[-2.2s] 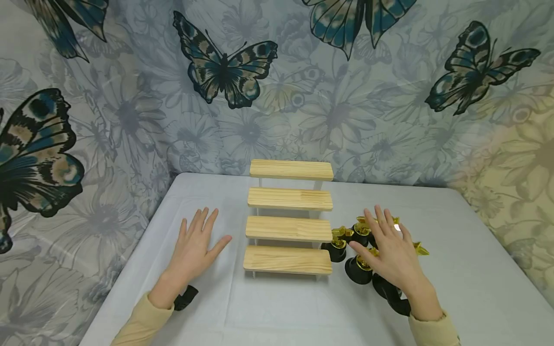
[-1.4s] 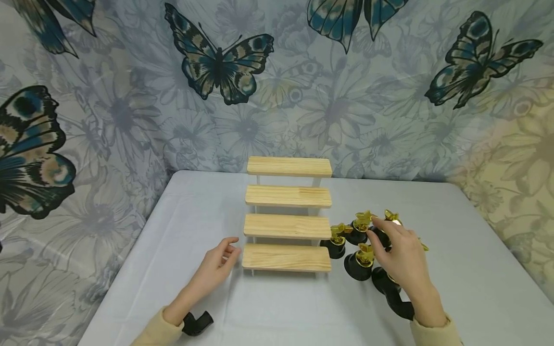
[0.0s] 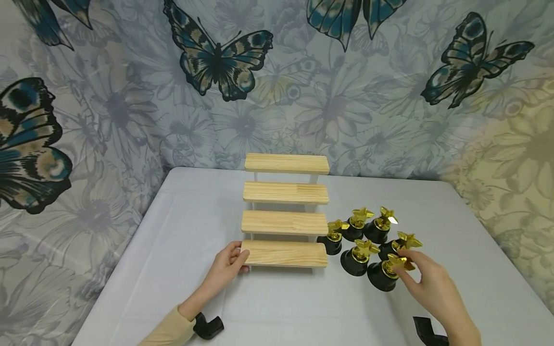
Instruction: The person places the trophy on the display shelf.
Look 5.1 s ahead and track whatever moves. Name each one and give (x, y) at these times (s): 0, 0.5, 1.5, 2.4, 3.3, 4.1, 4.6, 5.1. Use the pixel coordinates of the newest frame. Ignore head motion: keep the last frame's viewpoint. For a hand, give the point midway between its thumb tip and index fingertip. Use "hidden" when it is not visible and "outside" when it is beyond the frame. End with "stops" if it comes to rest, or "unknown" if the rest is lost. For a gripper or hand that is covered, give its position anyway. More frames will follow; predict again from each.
gold star trophy with black base: (388, 271) (387, 272) (395, 239) (327, 165) (281, 144) (261, 145) stops
right hand: (404, 262) (404, 263) (417, 225) (344, 147) (292, 124) (268, 126) (265, 128) (262, 127)

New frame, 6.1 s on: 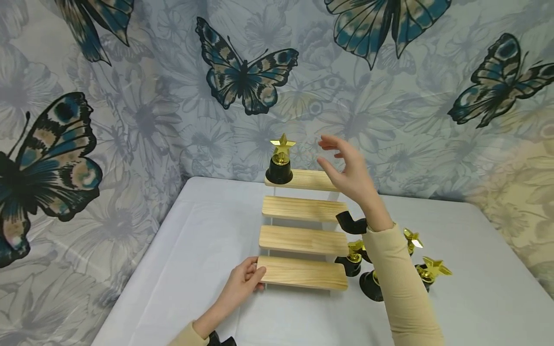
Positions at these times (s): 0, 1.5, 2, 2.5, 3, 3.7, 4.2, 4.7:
right hand: (327, 148) (391, 242) (394, 262) (392, 268) (393, 273) (391, 272) (391, 272) (395, 269)

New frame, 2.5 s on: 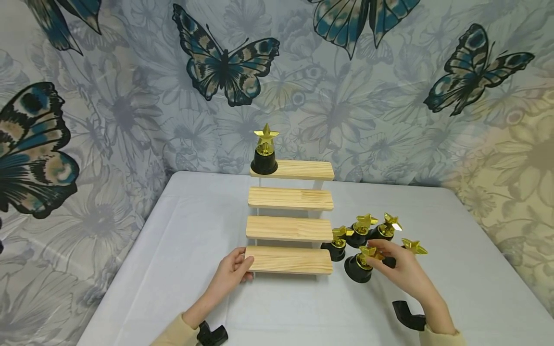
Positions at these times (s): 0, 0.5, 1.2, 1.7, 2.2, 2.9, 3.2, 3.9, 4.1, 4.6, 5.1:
gold star trophy with black base: (362, 264) (362, 264) (362, 264) (362, 264) (364, 261) (372, 245) (368, 233) (354, 204) (342, 197) (314, 180) (302, 166)
right hand: (374, 252) (375, 257) (373, 256) (373, 255) (377, 252) (388, 238) (386, 226) (371, 196) (359, 188) (329, 170) (315, 155)

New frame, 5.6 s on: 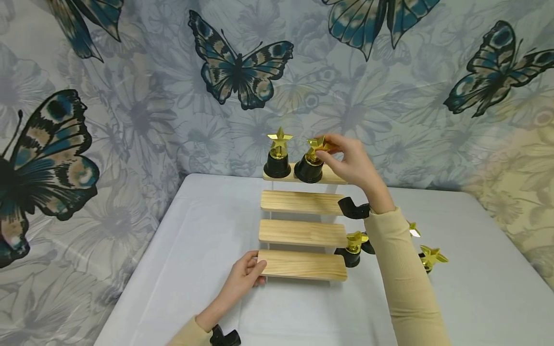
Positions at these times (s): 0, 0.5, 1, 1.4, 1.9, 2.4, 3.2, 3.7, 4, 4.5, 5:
right hand: (323, 148) (320, 143) (318, 142) (317, 140) (317, 140) (315, 139) (345, 137) (361, 161) (369, 185) (371, 215) (365, 230)

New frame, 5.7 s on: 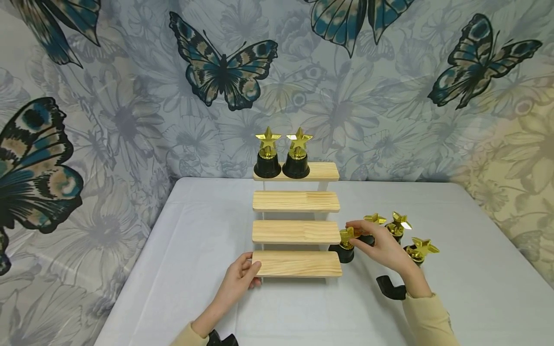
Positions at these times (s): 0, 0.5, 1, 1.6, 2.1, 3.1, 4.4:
gold star trophy with black base: (345, 246) (345, 246) (344, 246) (346, 246) (352, 242) (365, 209) (340, 165)
right hand: (356, 234) (355, 234) (355, 234) (358, 233) (366, 229) (387, 196) (357, 148)

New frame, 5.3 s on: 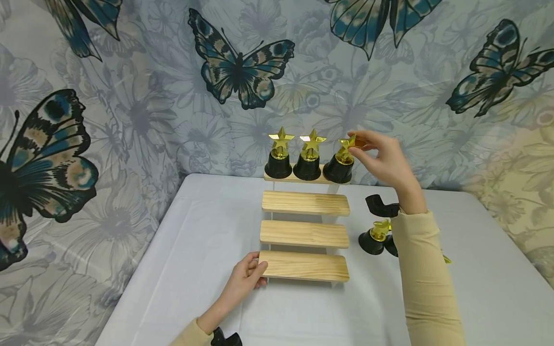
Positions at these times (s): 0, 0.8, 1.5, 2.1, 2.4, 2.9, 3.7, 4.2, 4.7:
right hand: (356, 141) (352, 139) (350, 139) (373, 140) (384, 151) (392, 179) (391, 213) (389, 221) (389, 225)

